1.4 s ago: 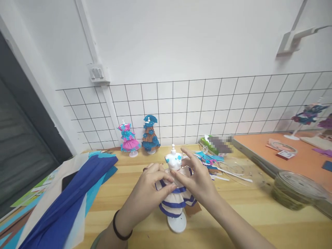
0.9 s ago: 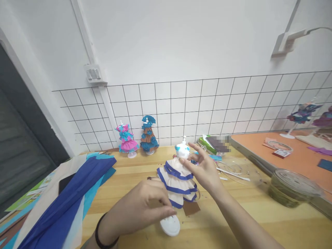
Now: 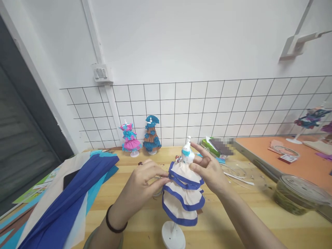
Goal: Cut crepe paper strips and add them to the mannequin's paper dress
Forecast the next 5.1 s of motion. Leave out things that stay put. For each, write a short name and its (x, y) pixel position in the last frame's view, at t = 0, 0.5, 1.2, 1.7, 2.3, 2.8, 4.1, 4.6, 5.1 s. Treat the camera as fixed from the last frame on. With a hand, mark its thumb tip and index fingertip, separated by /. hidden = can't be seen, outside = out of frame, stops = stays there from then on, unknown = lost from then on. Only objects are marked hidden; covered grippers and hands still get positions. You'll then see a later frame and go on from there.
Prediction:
small mannequin in a cream paper dress with blue trim: (183, 190) (184, 189) (184, 188) (197, 203) (200, 204) (187, 201) (141, 154) (138, 163) (137, 165)
left hand: (167, 179)/(170, 179) (170, 179)/(175, 181) (172, 182)/(180, 186) (167, 183)/(179, 173) (173, 184)/(183, 184) (152, 166)/(159, 160) (82, 151)/(81, 145) (130, 154)/(129, 143) (125, 150)/(125, 147)
right hand: (191, 164)/(189, 143) (191, 162)/(190, 142) (190, 161)/(191, 142) (205, 178)/(189, 145) (202, 173)/(187, 146) (192, 172)/(183, 148) (140, 145)/(140, 137) (141, 150)/(137, 146) (141, 153)/(137, 153)

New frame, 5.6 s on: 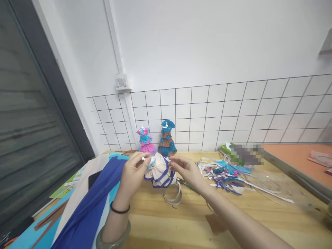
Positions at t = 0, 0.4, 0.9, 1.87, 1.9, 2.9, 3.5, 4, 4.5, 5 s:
small mannequin in a cream paper dress with blue trim: (161, 172) (166, 174) (168, 175) (171, 178) (171, 178) (170, 179) (170, 178) (167, 175) (162, 174) (156, 172)
left hand: (151, 158)/(153, 156) (158, 163)/(162, 157) (161, 164)/(165, 159) (166, 170)/(171, 164) (166, 170)/(171, 164) (167, 170)/(171, 165) (166, 169)/(170, 165) (163, 164)/(166, 158) (159, 160)/(160, 156) (154, 157)/(154, 154)
right hand: (170, 163)/(167, 160) (171, 163)/(169, 157) (173, 163)/(171, 156) (176, 162)/(184, 170) (176, 162)/(184, 170) (177, 169)/(177, 166) (179, 166)/(179, 167) (175, 174)/(175, 167) (169, 172)/(172, 161) (163, 173)/(167, 161)

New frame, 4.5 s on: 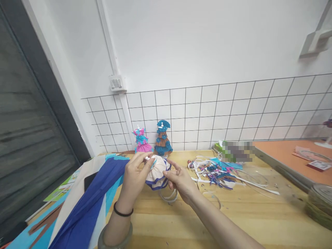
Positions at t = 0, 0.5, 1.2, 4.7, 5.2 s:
small mannequin in a cream paper dress with blue trim: (157, 172) (151, 171) (145, 176) (153, 157) (153, 159)
left hand: (153, 159)/(155, 155) (148, 156)/(149, 153) (141, 155)/(140, 154) (151, 136)/(150, 138) (144, 147)/(137, 143)
right hand: (163, 170)/(167, 160) (158, 171)/(163, 160) (152, 170)/(158, 163) unknown

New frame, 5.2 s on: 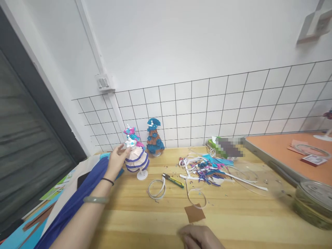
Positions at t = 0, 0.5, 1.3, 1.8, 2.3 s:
left hand: (130, 147)/(124, 142) (137, 150)/(127, 149) (134, 149)/(129, 149) stops

